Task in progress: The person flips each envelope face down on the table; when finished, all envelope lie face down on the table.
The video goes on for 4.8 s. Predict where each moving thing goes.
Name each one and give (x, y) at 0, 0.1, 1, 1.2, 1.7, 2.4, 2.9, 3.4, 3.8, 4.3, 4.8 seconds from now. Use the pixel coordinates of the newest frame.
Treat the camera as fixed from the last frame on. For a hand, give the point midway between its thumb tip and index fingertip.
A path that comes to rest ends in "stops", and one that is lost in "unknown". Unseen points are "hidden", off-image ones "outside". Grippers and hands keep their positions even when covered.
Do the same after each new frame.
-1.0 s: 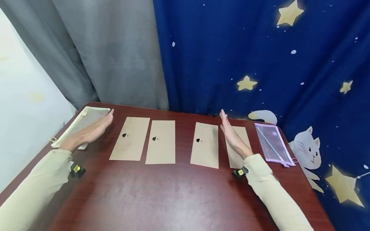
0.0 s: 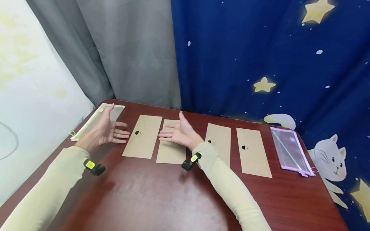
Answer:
brown paper envelope: (143, 136) (143, 136) (141, 136) (140, 135) (141, 131) (140, 129) (139, 120) (133, 114) (137, 110) (144, 118) (145, 119)
left hand: (117, 114) (119, 115) (125, 122) (126, 124) (127, 126) (123, 124) (124, 121) (127, 115) (136, 123) (135, 128) (129, 123)
right hand: (170, 119) (168, 120) (159, 124) (154, 128) (153, 129) (149, 125) (123, 133) (131, 130) (136, 125) (142, 120) (151, 112)

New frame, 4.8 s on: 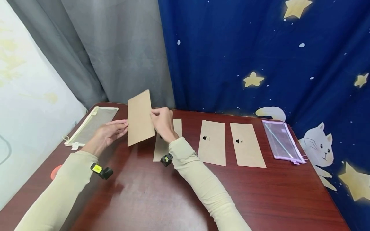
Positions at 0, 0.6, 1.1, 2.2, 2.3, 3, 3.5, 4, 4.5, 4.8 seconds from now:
brown paper envelope: (140, 118) (134, 129) (133, 133) (135, 136) stops
brown paper envelope: (168, 140) (168, 140) (168, 140) (168, 140) (168, 140) (168, 140) (170, 137) (174, 132) (177, 133) (178, 129)
left hand: (125, 123) (119, 128) (117, 133) (144, 132) (146, 131) (153, 133) (151, 132) (155, 128) (160, 127) (161, 127)
right hand: (145, 111) (143, 129) (141, 135) (180, 127) (183, 128) (182, 130) (180, 131) (183, 127) (185, 127) (182, 127)

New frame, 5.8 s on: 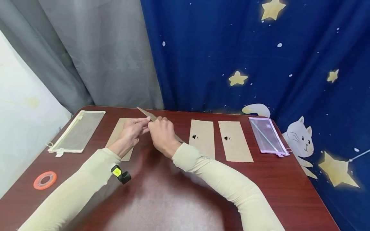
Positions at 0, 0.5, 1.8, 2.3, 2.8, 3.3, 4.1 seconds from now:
brown paper envelope: (154, 119) (151, 110) (158, 133) (158, 137) stops
left hand: (147, 119) (154, 128) (143, 133) (144, 137) (143, 138) (160, 132) (183, 130)
right hand: (152, 126) (154, 119) (166, 131) (166, 137) (170, 140) (206, 131) (215, 133)

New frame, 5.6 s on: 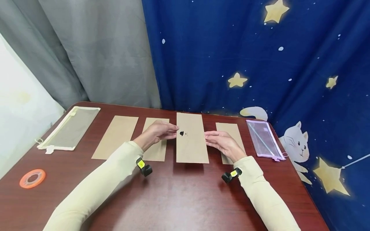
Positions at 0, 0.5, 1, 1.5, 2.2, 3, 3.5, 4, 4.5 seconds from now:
brown paper envelope: (191, 137) (195, 135) (193, 128) (186, 123) (194, 122) (196, 128) (193, 137) stops
left hand: (175, 129) (177, 131) (177, 126) (178, 121) (187, 132) (179, 134) (177, 139) (175, 144) (177, 141)
right hand: (202, 136) (203, 129) (185, 139) (189, 129) (195, 120) (204, 124) (202, 137) (200, 142) (204, 139)

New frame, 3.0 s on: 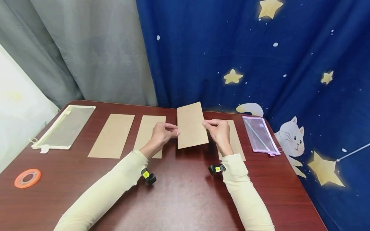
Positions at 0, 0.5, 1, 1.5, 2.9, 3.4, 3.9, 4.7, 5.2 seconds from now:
brown paper envelope: (192, 125) (190, 134) stops
brown paper envelope: (230, 140) (230, 140) (230, 140) (230, 140) (230, 140) (231, 136) (231, 136) (223, 125) (222, 119)
left hand: (176, 131) (174, 136) (172, 142) (174, 139) (211, 127) (213, 129) (213, 130) (213, 123) (214, 127)
right hand: (200, 122) (198, 135) (196, 139) (200, 136) (237, 132) (239, 132) (236, 131) (223, 135) (225, 127)

